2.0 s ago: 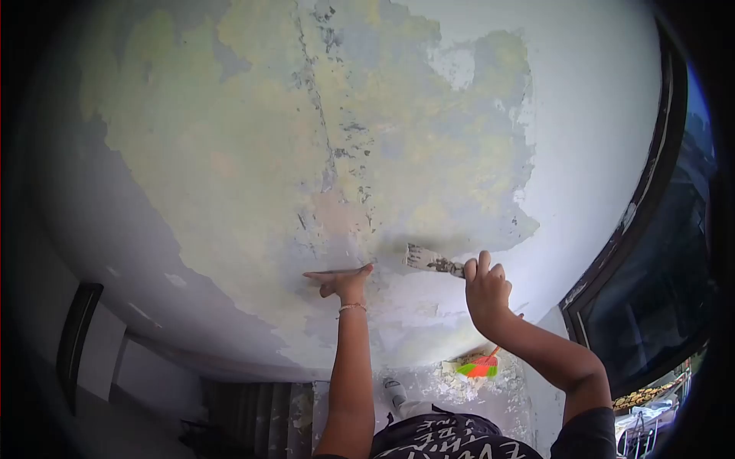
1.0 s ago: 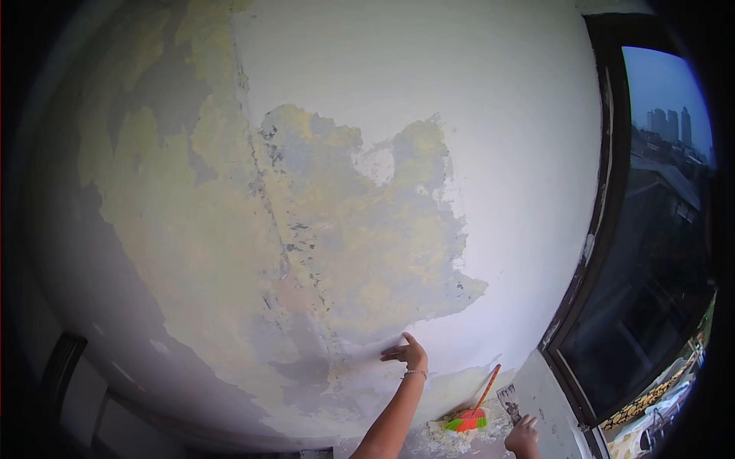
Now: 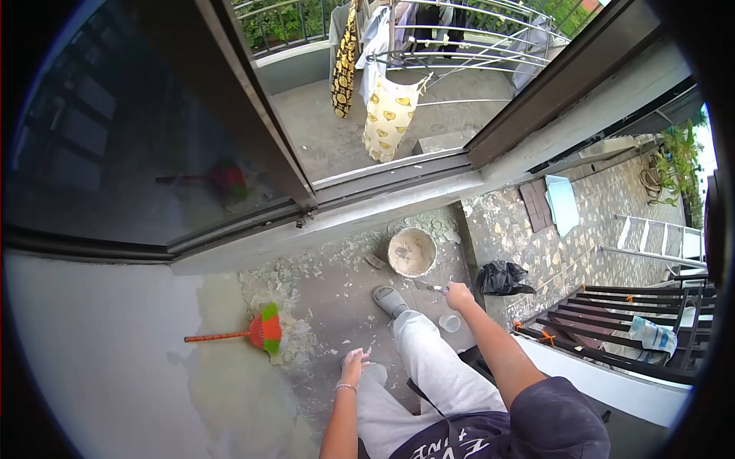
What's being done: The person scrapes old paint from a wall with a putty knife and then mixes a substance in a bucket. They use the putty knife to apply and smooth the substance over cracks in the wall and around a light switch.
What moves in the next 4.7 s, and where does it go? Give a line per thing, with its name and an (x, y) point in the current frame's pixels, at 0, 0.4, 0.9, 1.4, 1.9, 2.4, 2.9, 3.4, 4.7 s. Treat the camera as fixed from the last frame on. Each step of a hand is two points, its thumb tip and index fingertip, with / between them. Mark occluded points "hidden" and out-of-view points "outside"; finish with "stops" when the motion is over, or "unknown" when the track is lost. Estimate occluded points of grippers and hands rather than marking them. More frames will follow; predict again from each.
metal putty knife with plaster-stained dark handle: (435, 288) (415, 258) (409, 250) (416, 255) (406, 256) (408, 253) (405, 258) (417, 264) (400, 293)
left hand: (359, 350)/(361, 348) (366, 310)/(368, 310) (368, 322)/(371, 323) (362, 331)/(363, 331) (357, 346)/(357, 346) (366, 342)/(366, 340) (366, 345)/(366, 343) (363, 350)/(362, 348) (354, 377)/(354, 375)
right hand: (444, 293)/(449, 292) (423, 257)/(423, 259) (411, 254)/(412, 254) (421, 252)/(420, 252) (411, 267)/(409, 266) (413, 253)/(412, 254) (408, 268)/(408, 266) (423, 260)/(421, 259) (411, 282)/(413, 285)

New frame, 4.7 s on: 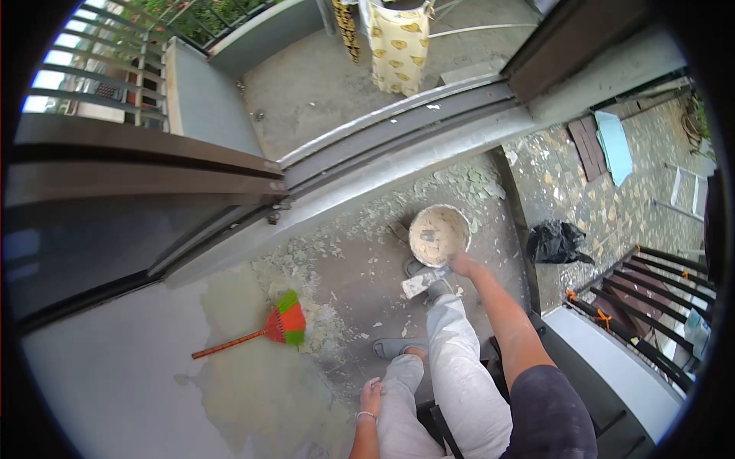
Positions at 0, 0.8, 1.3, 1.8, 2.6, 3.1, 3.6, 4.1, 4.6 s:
metal putty knife with plaster-stained dark handle: (432, 277) outside outside outside outside outside outside outside outside
left hand: (377, 384)/(379, 379) outside outside outside outside outside outside stops
right hand: (445, 262)/(448, 264) outside outside outside outside outside outside outside outside

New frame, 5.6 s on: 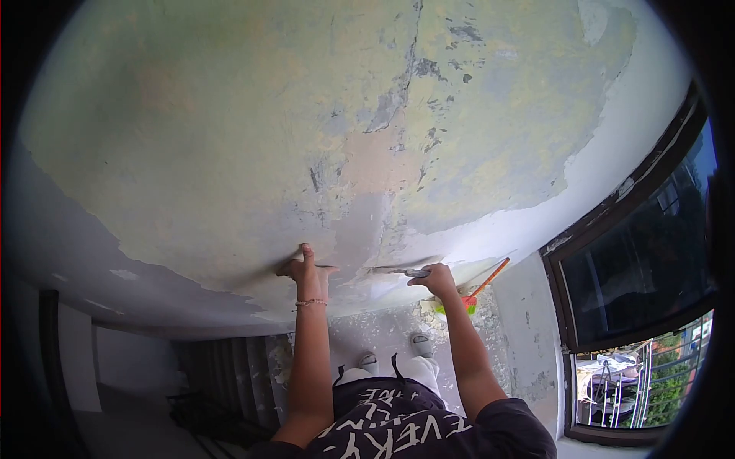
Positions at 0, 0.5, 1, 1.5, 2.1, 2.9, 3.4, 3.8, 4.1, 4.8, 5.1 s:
metal putty knife with plaster-stained dark handle: (405, 271) (406, 282) (424, 286) (387, 311) (386, 293) (416, 298) (391, 288) (403, 309) (383, 283) (389, 303) (381, 283)
right hand: (410, 285)/(423, 280) (412, 294)/(424, 289) (424, 299)/(435, 299) (396, 321)/(404, 316) (395, 305)/(401, 302) (420, 307)/(427, 307) (394, 292)/(399, 295) (407, 317)/(409, 321) (389, 295)/(390, 296) (394, 313)/(393, 316) (387, 292)/(384, 296)

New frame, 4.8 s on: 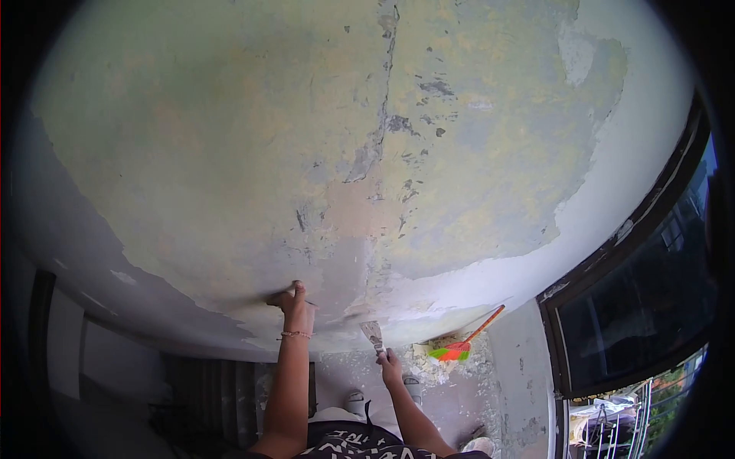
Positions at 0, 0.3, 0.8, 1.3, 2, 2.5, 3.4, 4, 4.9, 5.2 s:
metal putty knife with plaster-stained dark handle: (377, 343) (370, 323) (382, 359) (375, 355) (420, 315) (389, 309) (384, 314) (403, 324) (376, 319) (413, 314)
left hand: (297, 283)/(296, 277) (297, 281)/(299, 275) (300, 283)/(296, 278) (301, 283)/(293, 280) (298, 285)/(293, 281) (302, 281)/(280, 285) (301, 277)/(288, 281) stops
right hand: (380, 353)/(380, 356) (375, 332)/(373, 335) (380, 370)/(387, 371) (383, 365)/(385, 355) (428, 322)/(433, 318) (400, 316)/(409, 313) (394, 322)/(402, 320) (413, 333)/(419, 330) (388, 326)/(395, 322) (421, 320)/(429, 317)

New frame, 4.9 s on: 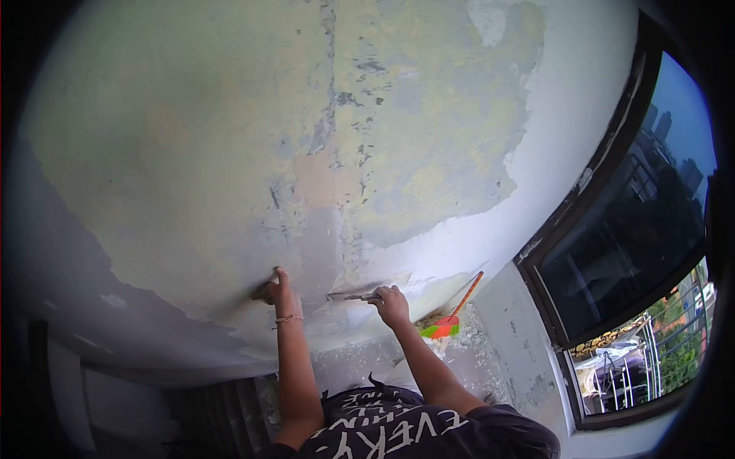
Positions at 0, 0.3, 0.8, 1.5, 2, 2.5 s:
metal putty knife with plaster-stained dark handle: (359, 297) (393, 287) (371, 286) (366, 287) (380, 301) (393, 284)
right hand: (372, 302)/(378, 297) (403, 292)/(409, 288) (383, 290)/(390, 286) (381, 291)/(387, 288) (393, 303)/(398, 300) (406, 287)/(411, 284)

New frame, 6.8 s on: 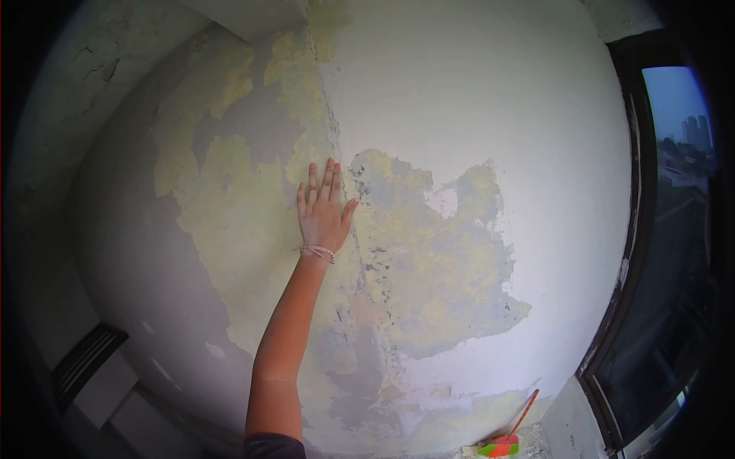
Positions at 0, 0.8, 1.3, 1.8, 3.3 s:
metal putty knife with plaster-stained dark handle: hidden hidden (517, 374) (387, 130) (363, 92)

